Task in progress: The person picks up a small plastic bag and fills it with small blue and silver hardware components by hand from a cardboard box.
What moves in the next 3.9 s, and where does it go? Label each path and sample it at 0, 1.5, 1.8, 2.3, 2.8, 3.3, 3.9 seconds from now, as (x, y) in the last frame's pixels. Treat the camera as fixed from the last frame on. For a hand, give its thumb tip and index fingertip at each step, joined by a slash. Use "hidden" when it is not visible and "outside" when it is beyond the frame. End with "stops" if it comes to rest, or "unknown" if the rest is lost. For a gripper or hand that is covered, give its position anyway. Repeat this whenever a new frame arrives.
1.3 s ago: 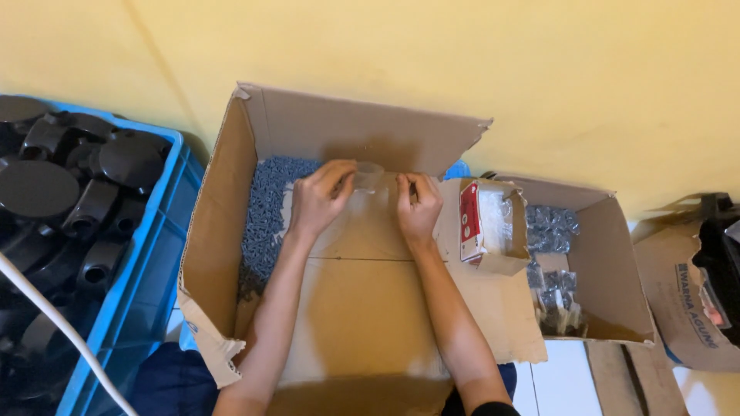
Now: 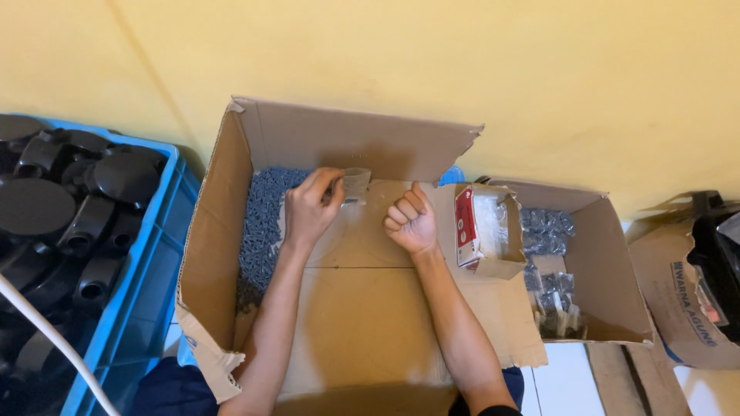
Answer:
small clear plastic bag: (355, 184) (354, 188) (355, 195) (356, 196) (349, 179) (354, 188) (360, 201)
left hand: (341, 180)/(344, 176) (340, 185)/(344, 180) (343, 191)/(348, 187) (345, 195)/(348, 190) (329, 184)/(332, 177) (340, 188)/(343, 181) (353, 197)/(358, 191)
right hand: (417, 182)/(425, 213) (369, 197)/(366, 187) (367, 202)/(369, 196) (369, 199)/(369, 192) (375, 197)/(375, 190) (386, 191)/(385, 187) (376, 191)/(373, 188)

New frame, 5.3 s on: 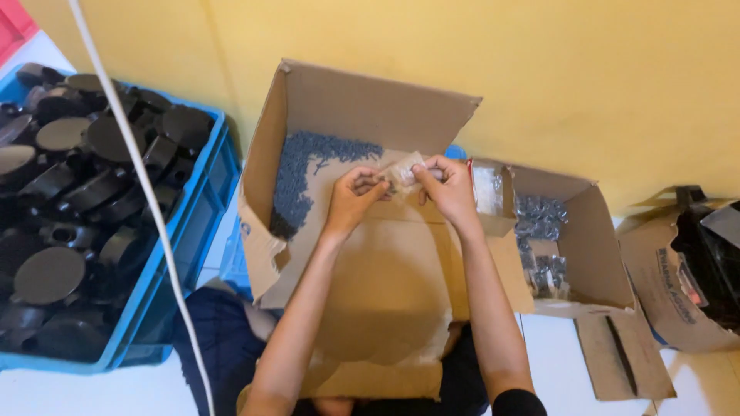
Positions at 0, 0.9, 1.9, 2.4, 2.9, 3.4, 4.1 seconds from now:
small clear plastic bag: (402, 173) (402, 206) (400, 204) (400, 205) (392, 200) (392, 191) (381, 198)
left hand: (388, 185)/(382, 173) (385, 215)/(385, 199) (379, 209)/(389, 192) (377, 208)/(386, 194) (390, 217)/(393, 208) (390, 216)/(389, 203) (392, 227)/(370, 180)
right hand: (415, 168)/(415, 171) (418, 208)/(401, 206) (414, 209)/(392, 200) (418, 213)/(397, 202) (411, 195)/(395, 188) (412, 184)/(398, 180) (392, 194)/(378, 187)

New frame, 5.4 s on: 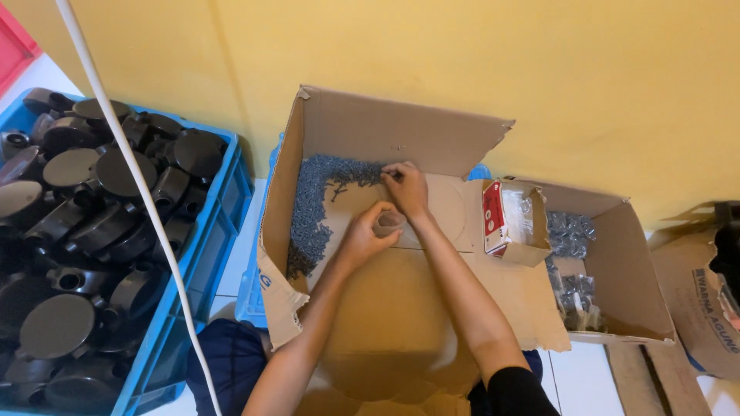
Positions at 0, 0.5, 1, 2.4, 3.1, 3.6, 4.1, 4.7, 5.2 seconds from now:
few small blue-grey screws: (386, 173) (420, 197) (411, 215) (420, 210) (401, 178) (422, 185) (413, 189) stops
left hand: (400, 236)/(399, 214) (404, 241)/(404, 220) (393, 240)/(395, 212) (391, 226)/(392, 203) (386, 227)/(388, 201) (389, 228)/(390, 200) (390, 224)/(388, 194) stops
right hand: (382, 175)/(383, 168) (422, 199)/(421, 192) (413, 218)/(413, 215) (419, 214)/(420, 203) (397, 181)/(399, 179) (420, 187)/(419, 174) (409, 189)/(409, 182) (405, 193)/(406, 191) (408, 192)/(410, 189)

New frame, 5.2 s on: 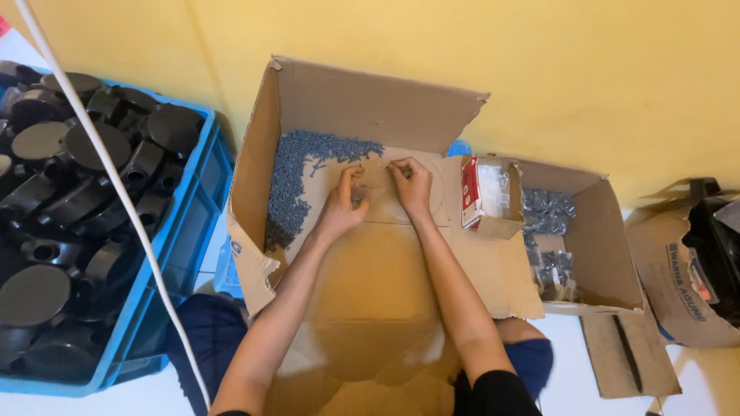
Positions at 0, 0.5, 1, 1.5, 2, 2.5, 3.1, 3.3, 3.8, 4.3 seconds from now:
small clear plastic bag: (363, 190) (359, 191) (362, 188) (367, 193) (369, 186) (368, 164) (375, 152) (385, 154) stops
few small blue-grey screws: (394, 166) (391, 168) (386, 167) (393, 166) (396, 159) (400, 145) (404, 139) (409, 141) (405, 141) hidden
left hand: (368, 202)/(364, 172) (365, 200)/(361, 172) (365, 200)/(360, 171) (371, 205)/(369, 173) (370, 199)/(371, 168) (371, 178)/(371, 150) (374, 163)/(378, 139) (385, 162)/(391, 141) (388, 163)/(394, 138) (389, 162)/(395, 135)
right hand: (390, 167)/(392, 165) (389, 171)/(389, 165) (387, 171)/(381, 165) (390, 167)/(390, 163) (393, 159)/(393, 155) (400, 148)/(398, 140) (407, 139)/(405, 134) (412, 139)/(412, 135) (408, 141)/(409, 139) (399, 144)/(401, 133)

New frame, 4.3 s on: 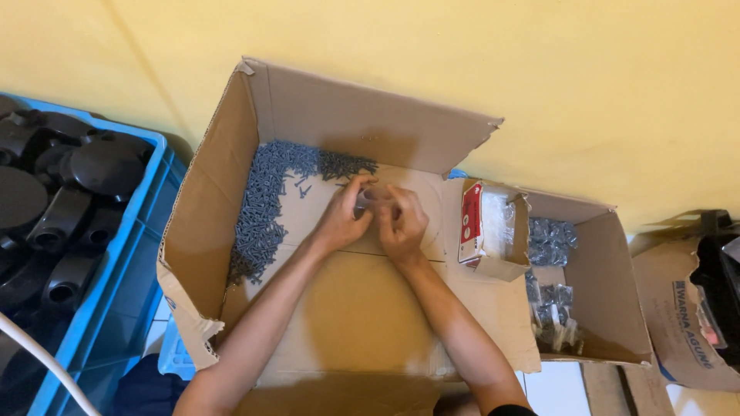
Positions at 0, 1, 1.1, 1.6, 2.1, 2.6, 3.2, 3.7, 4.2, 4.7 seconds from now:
left hand: (372, 213)/(380, 182) (366, 205)/(366, 175) (367, 206)/(368, 176) (373, 207)/(380, 179) (371, 210)/(381, 181) (370, 208)/(380, 182) (372, 209)/(379, 181) (382, 216)/(379, 185) (379, 211)/(378, 184) (377, 198)/(368, 177)
right hand: (383, 200)/(386, 186) (375, 198)/(370, 191) (377, 196)/(372, 190) (393, 188)/(389, 177) (384, 193)/(387, 189) (377, 198)/(370, 188) (375, 204)/(366, 195) (401, 193)/(393, 178) (382, 179)/(377, 166) (382, 179)/(378, 169)

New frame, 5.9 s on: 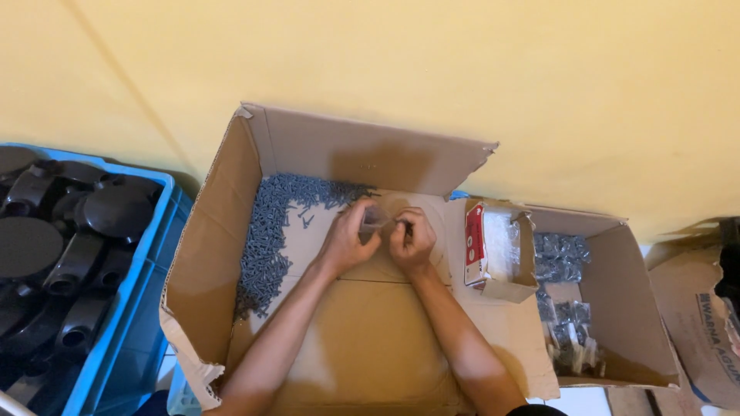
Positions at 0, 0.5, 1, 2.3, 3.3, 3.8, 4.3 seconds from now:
left hand: (379, 232)/(380, 202) (382, 237)/(384, 204) (379, 235)/(380, 202) (384, 243)/(388, 215) (386, 239)/(386, 217) stops
right hand: (399, 218)/(397, 218) (388, 217)/(387, 218) (373, 222)/(380, 225) (383, 199)/(374, 184) (396, 206)/(396, 204) (369, 225)/(368, 219) (360, 231)/(368, 234)

